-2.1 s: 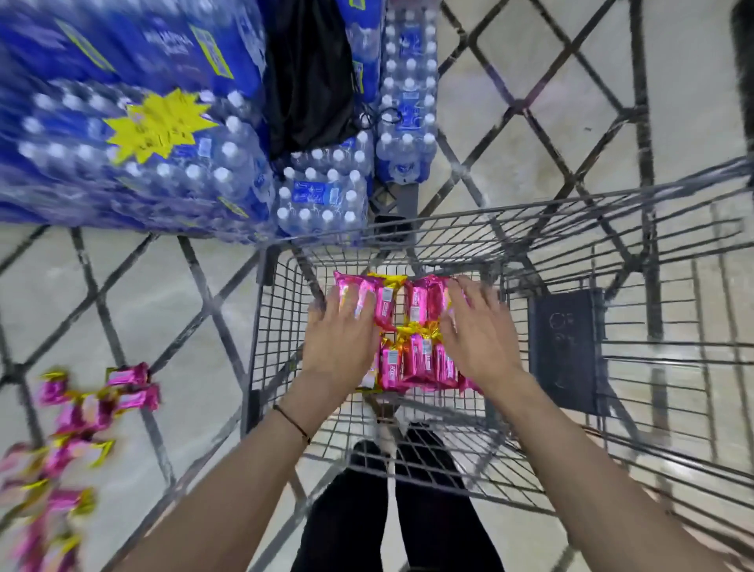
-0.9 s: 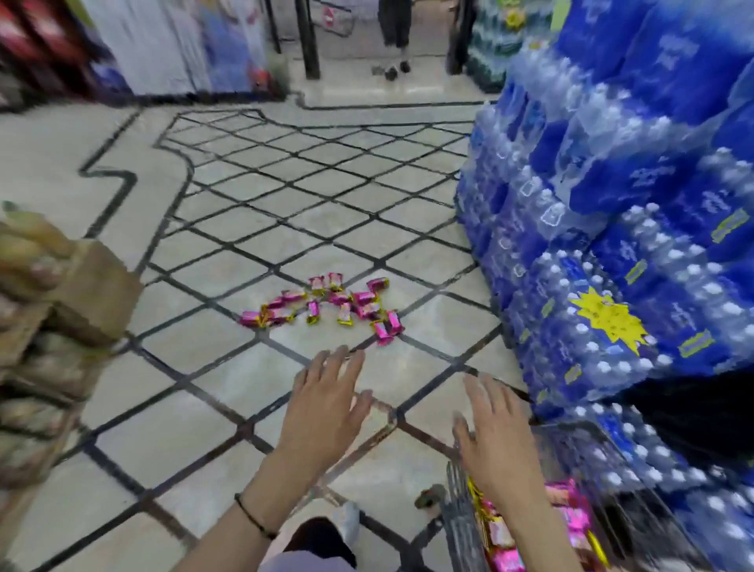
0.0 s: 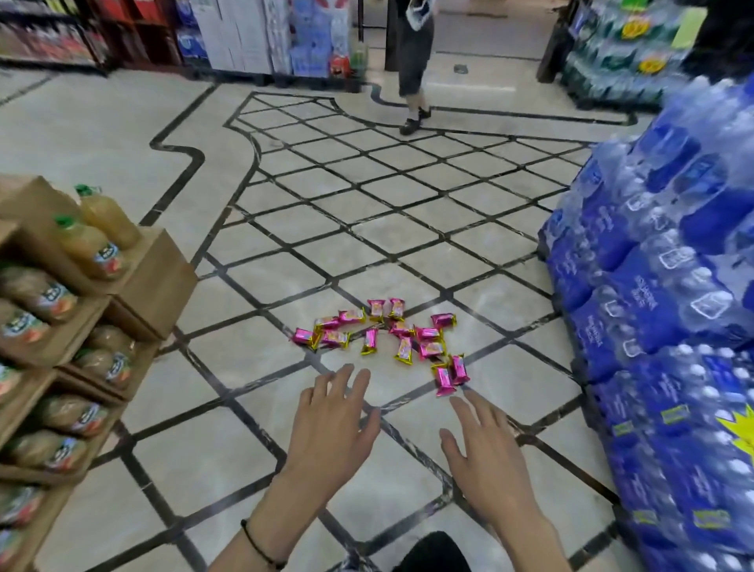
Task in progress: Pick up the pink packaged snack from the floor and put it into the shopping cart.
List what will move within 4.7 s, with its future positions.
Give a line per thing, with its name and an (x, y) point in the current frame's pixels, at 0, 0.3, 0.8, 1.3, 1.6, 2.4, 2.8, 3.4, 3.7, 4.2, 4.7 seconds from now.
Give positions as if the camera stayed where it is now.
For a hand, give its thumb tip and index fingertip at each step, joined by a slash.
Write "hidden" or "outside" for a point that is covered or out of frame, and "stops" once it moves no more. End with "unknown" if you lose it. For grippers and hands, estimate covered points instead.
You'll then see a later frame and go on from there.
pink and gold snack packet: (370, 341) (370, 341) (370, 341) (370, 341) (370, 341) (370, 341) (370, 337) (372, 304) (380, 262) (395, 172) (410, 142)
pink and gold snack packet: (404, 349) (404, 349) (404, 349) (404, 349) (404, 349) (404, 349) (405, 346) (403, 310) (415, 259) (445, 181) (469, 155)
left hand: (374, 418)/(363, 384) (391, 324)/(383, 303) (387, 243)/(383, 233) (389, 234)/(383, 232) (384, 275)/(379, 271) (380, 340)/(373, 327) (376, 338)/(374, 326) (377, 305)/(376, 292) (386, 263)/(383, 246) (404, 172)/(397, 155) (418, 144)/(412, 122)
right hand: (445, 428)/(452, 399) (445, 341)/(448, 321) (444, 258)/(445, 248) (418, 265)/(422, 260) (410, 298)/(413, 291) (399, 346)/(406, 335) (399, 347)/(405, 335) (399, 311)/(404, 297) (412, 261)/(415, 246) (439, 182)/(446, 166) (462, 154)/(474, 135)

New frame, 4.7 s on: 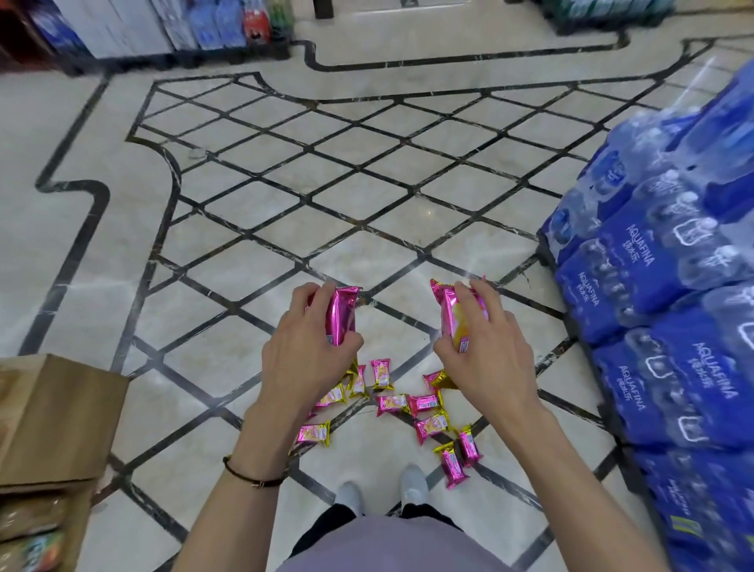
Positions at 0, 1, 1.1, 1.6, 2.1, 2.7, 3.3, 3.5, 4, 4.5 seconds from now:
pink and gold snack packet: (338, 324) (615, 559) outside hidden hidden outside outside outside outside outside
pink and gold snack packet: (456, 324) outside outside hidden hidden hidden outside outside outside outside
left hand: (355, 329)/(334, 281) outside/(684, 557) outside unknown
right hand: (443, 334)/(459, 285) outside outside unknown

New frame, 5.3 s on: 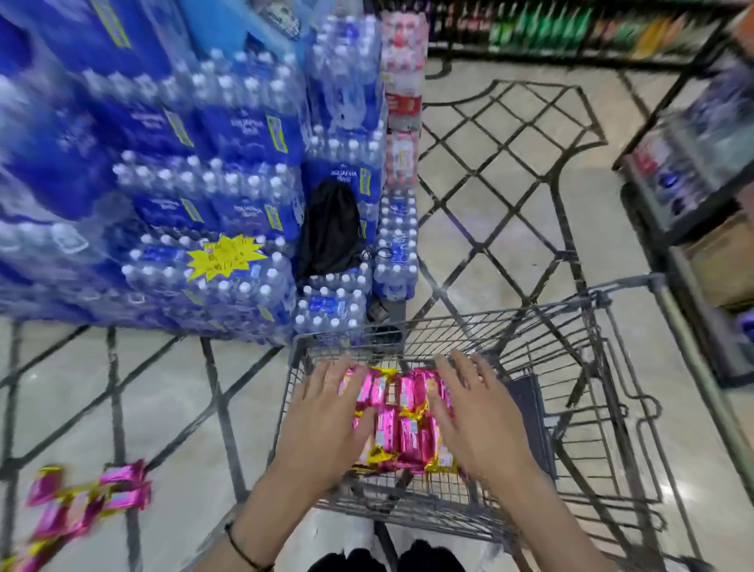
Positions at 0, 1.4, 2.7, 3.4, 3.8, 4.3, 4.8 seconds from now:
pink and gold snack packet: hidden (77, 512) (77, 512) (77, 512) (77, 512) (83, 507) (27, 511)
pink and gold snack packet: (123, 474) (123, 474) (123, 474) (123, 474) (123, 474) (119, 474) (62, 464)
left hand: (373, 407)/(362, 372) outside outside (36, 531)/(20, 524) (81, 510)/(57, 513) (94, 508)/(73, 510) (37, 514)/(14, 520)
right hand: (434, 387)/(440, 357) outside outside (81, 478)/(69, 472) (105, 483)/(95, 471) (112, 483)/(99, 472) (50, 475)/(39, 460)

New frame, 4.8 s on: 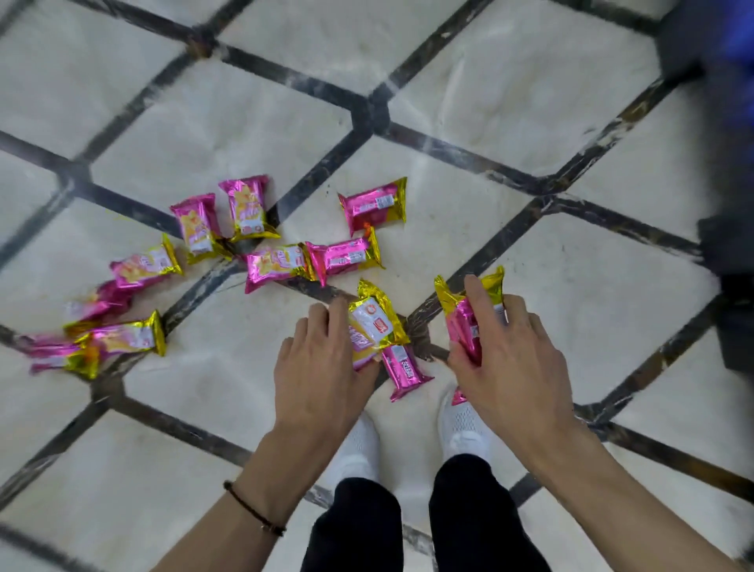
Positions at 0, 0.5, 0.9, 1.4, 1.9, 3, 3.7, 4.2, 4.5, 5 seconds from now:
pink and gold snack packet: (366, 329) hidden hidden hidden hidden hidden hidden hidden hidden outside

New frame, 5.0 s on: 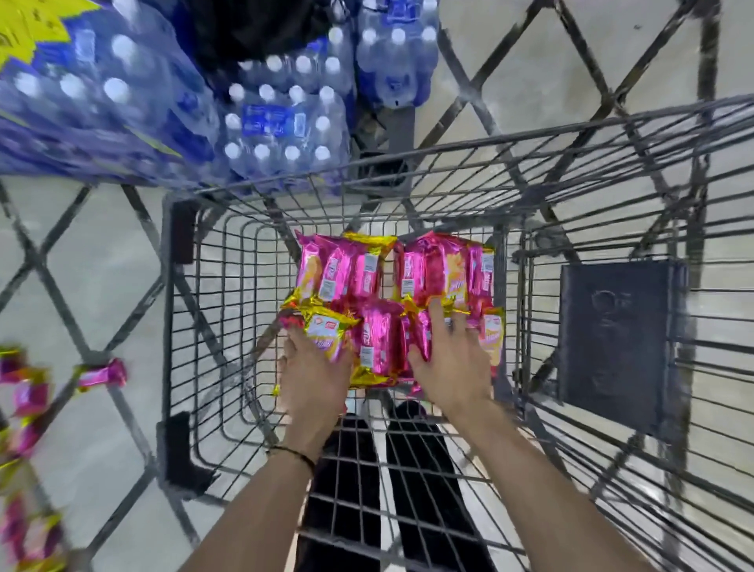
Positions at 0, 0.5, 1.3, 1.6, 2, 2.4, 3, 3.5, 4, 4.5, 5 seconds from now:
pink and gold snack packet: (322, 336) (328, 339) (333, 347) (333, 347) (333, 347) hidden hidden hidden hidden hidden hidden
pink and gold snack packet: (425, 342) (420, 339) (425, 359) (425, 359) hidden hidden hidden hidden hidden hidden hidden
left hand: (349, 342)/(291, 328) (359, 345)/(304, 336) (295, 383)/(254, 347) (186, 484)/(152, 379) outside unknown
right hand: (412, 344)/(437, 296) (409, 346)/(436, 299) (433, 394)/(460, 334) (359, 546)/(407, 401) unknown

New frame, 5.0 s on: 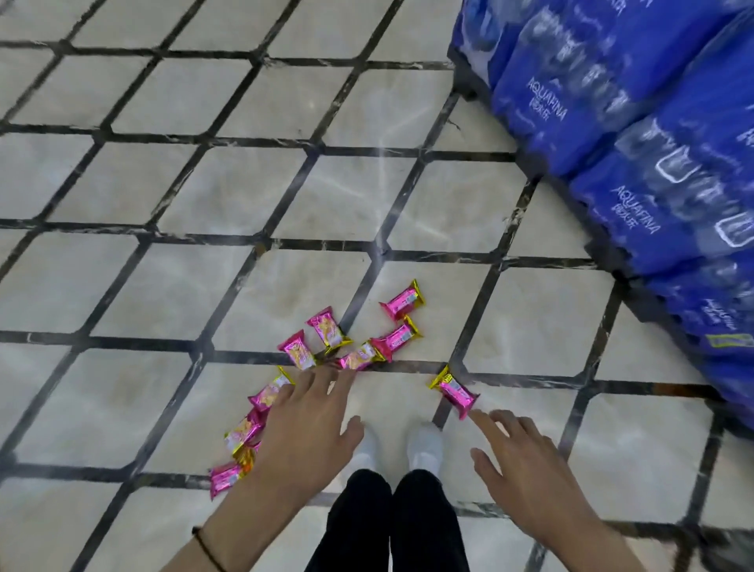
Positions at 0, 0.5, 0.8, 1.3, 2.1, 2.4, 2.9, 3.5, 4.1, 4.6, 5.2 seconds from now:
pink and gold snack packet: (359, 356) (359, 356) (359, 356) (362, 358) (347, 359) (308, 342) hidden hidden hidden hidden hidden
pink and gold snack packet: (455, 392) (455, 392) (455, 392) (447, 391) (493, 400) (625, 425) hidden hidden hidden hidden hidden
left hand: (355, 422)/(348, 383) (365, 380)/(358, 352) (366, 371)/(359, 342) (364, 371)/(355, 348) (374, 376)/(331, 318) (368, 380)/(253, 218) unknown
right hand: (474, 441)/(469, 399) (441, 401)/(438, 379) (440, 396)/(438, 365) (440, 395)/(440, 369) (474, 384)/(501, 332) (601, 385)/(651, 262) unknown

